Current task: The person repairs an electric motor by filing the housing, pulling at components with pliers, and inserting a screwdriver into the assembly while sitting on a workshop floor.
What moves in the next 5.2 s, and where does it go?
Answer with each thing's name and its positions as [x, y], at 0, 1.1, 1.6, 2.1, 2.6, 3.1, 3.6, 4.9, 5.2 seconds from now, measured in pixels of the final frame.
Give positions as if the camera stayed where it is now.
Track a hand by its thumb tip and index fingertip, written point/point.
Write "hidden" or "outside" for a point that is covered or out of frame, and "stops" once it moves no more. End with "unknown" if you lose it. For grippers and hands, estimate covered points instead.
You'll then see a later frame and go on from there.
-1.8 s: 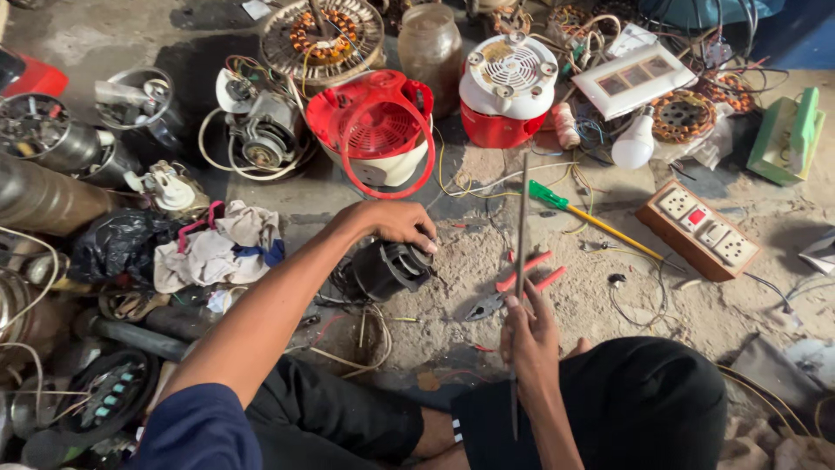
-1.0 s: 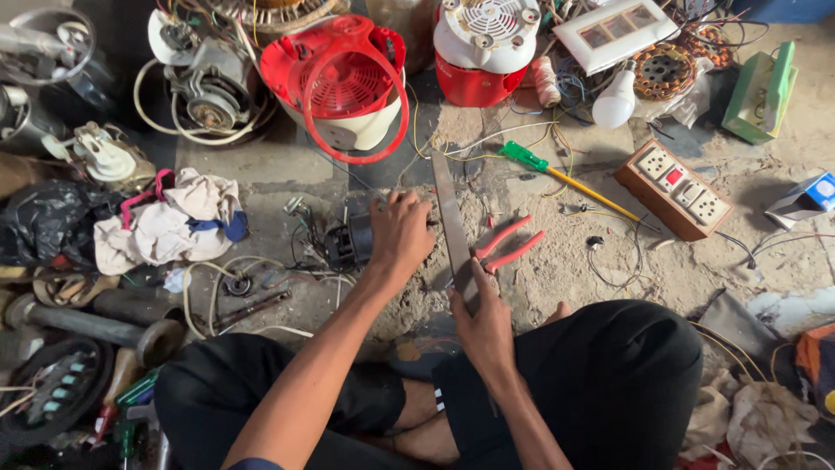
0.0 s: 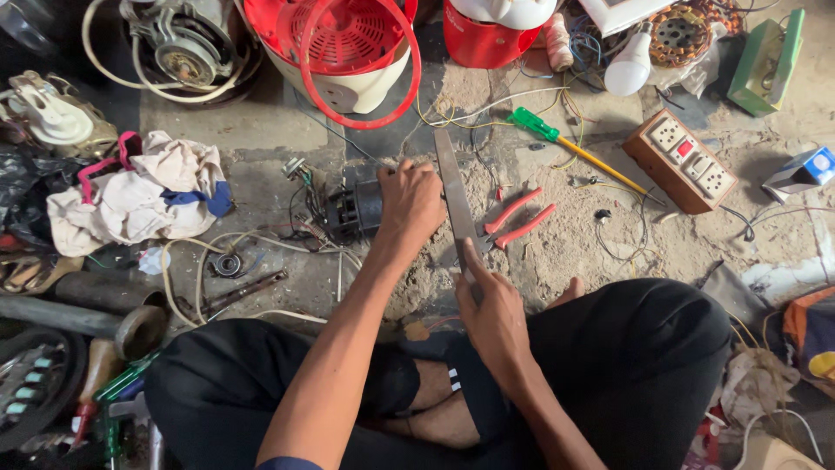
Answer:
long flat metal file: [465, 240] [461, 235] [458, 194] [477, 231] [474, 224] [455, 205] [462, 234] [493, 247] [489, 247]
right hand: [460, 276]/[468, 235] [457, 257]/[461, 214] [451, 220]/[460, 181] [469, 260]/[490, 220] [463, 257]/[475, 218] [450, 232]/[457, 194] [456, 262]/[463, 217] [480, 259]/[498, 230] [476, 262]/[494, 230]

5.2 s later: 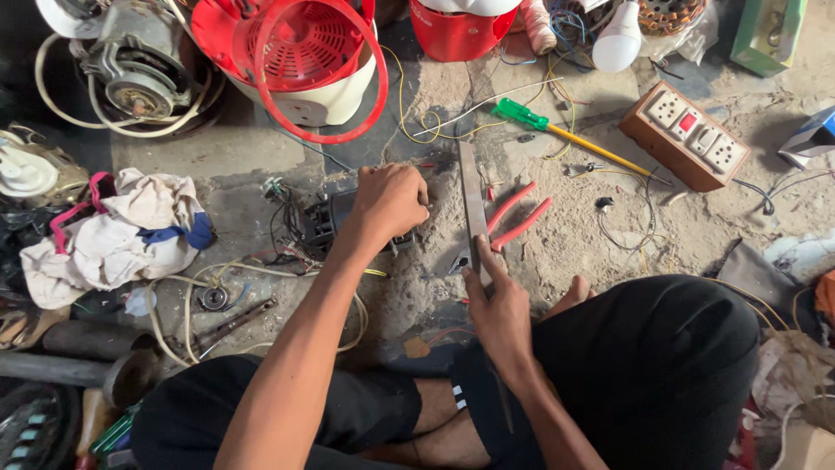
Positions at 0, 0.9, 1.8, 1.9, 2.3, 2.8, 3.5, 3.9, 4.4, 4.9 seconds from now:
black electric motor: [355, 222] [353, 219] [348, 217] [352, 223] [351, 220] [344, 220] [345, 219] [339, 223] stops
long flat metal file: [480, 255] [448, 245] [444, 235] [436, 216] [437, 222] [450, 239] [443, 257] [456, 221] [465, 232] [461, 238]
left hand: [414, 211]/[422, 206] [424, 205]/[418, 202] [424, 200]/[415, 199] [426, 201]/[420, 197] [424, 207]/[412, 201] [410, 209]/[407, 206] [426, 206]/[411, 203] [405, 208]/[400, 208] [410, 209]/[410, 204] [410, 210]/[409, 201]
right hand: [468, 273]/[484, 236] [446, 284]/[453, 237] [438, 269]/[442, 224] [431, 250]/[434, 203] [436, 256]/[438, 208] [447, 272]/[455, 230] [439, 294]/[445, 246] [446, 238]/[458, 201] [457, 259]/[469, 221] [450, 258]/[463, 222]

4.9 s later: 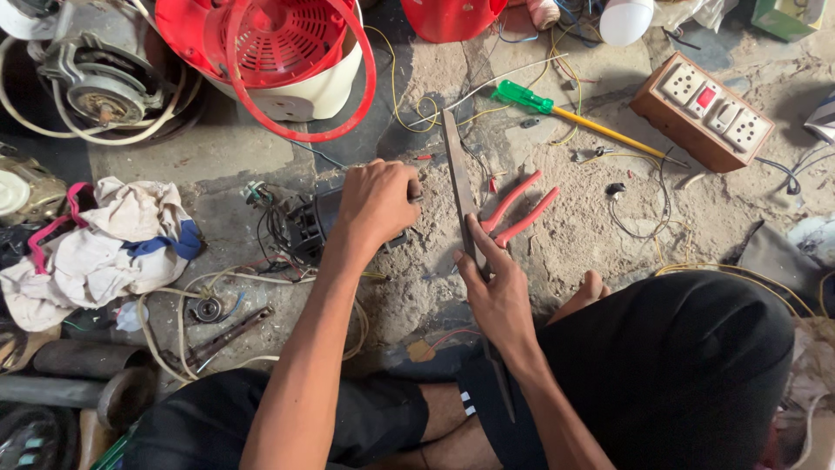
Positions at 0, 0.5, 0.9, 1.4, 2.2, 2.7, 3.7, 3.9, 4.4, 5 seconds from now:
long flat metal file: [471, 232] [458, 230] [431, 204] [441, 233] [438, 231] [432, 208] [452, 248] [433, 204] [440, 239] [435, 222]
left hand: [414, 203]/[413, 193] [414, 203]/[410, 192] [410, 199]/[405, 195] [409, 200]/[407, 192] [402, 198]/[396, 194] [405, 200]/[401, 195] stops
right hand: [461, 255]/[472, 215] [451, 267]/[462, 220] [431, 230]/[431, 182] [437, 260]/[439, 214] [438, 261]/[435, 214] [432, 240]/[434, 192] [447, 285]/[450, 235] [429, 236]/[433, 188] [440, 275]/[439, 224] [429, 259]/[433, 208]

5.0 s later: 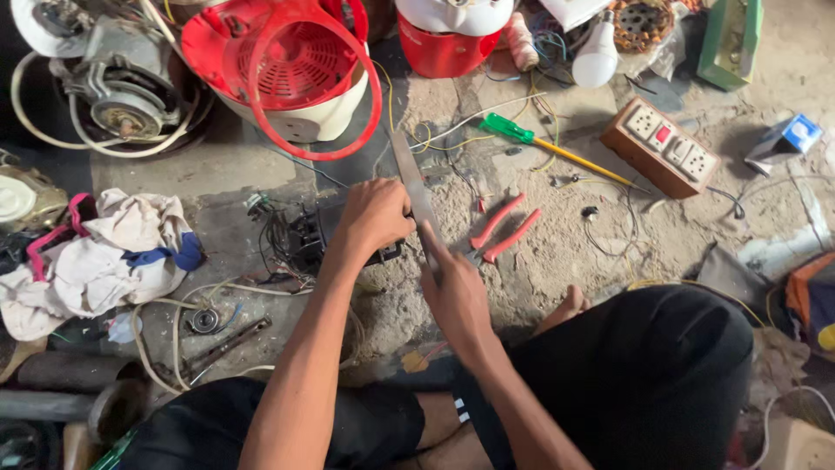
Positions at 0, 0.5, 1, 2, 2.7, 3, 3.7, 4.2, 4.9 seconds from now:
long flat metal file: [429, 235] [470, 262] [463, 260] [443, 273] [432, 250] [434, 252] [433, 251] [448, 273] [455, 252]
left hand: [405, 220]/[401, 214] [408, 218]/[409, 210] [423, 199]/[405, 209] [401, 213]/[400, 213] [404, 214]/[398, 211] [403, 215]/[400, 215] [402, 216]/[399, 214] [405, 216]/[400, 216] [393, 192]/[392, 190]
right hand: [424, 268]/[427, 222] [457, 289]/[468, 246] [452, 287]/[473, 245] [441, 284]/[439, 257] [428, 267]/[425, 240] [430, 266]/[433, 239] [434, 275]/[433, 249] [441, 291]/[438, 261] [449, 280]/[459, 238]

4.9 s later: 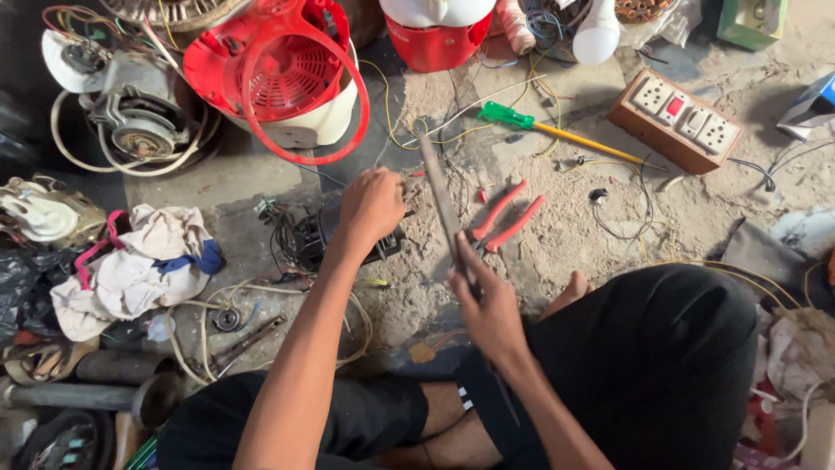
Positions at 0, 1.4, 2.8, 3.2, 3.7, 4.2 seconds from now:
long flat metal file: [458, 247] [455, 216] [422, 226] [438, 234] [449, 214] [458, 212]
left hand: [399, 189]/[399, 187] [398, 210]/[399, 209] [404, 212]/[399, 206] [400, 210]/[397, 209] [400, 216]/[402, 213] [359, 225]/[354, 213]
right hand: [452, 276]/[462, 232] [448, 239]/[458, 198] [423, 256]/[422, 209] [441, 276]/[444, 228] [446, 236]/[450, 193] [442, 248]/[458, 198]

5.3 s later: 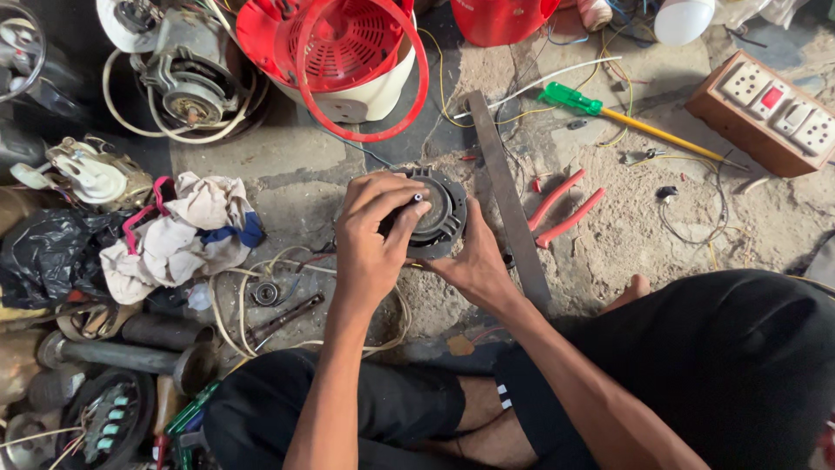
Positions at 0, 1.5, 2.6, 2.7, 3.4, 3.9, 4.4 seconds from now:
black electric motor: [417, 218] [410, 220] [412, 225] [417, 220] [418, 212] [395, 211] [381, 210]
left hand: [423, 205]/[421, 192] [411, 214]/[412, 196] [433, 222]/[432, 192] [426, 206]/[434, 183] [424, 216]/[426, 182] [349, 236]/[343, 238] [346, 235]/[340, 239]
right hand: [409, 258]/[444, 193] [405, 266]/[438, 198] [415, 261]/[441, 193] [417, 262]/[446, 188] [420, 251]/[435, 170] [395, 244]/[403, 178] [384, 239]/[396, 172]

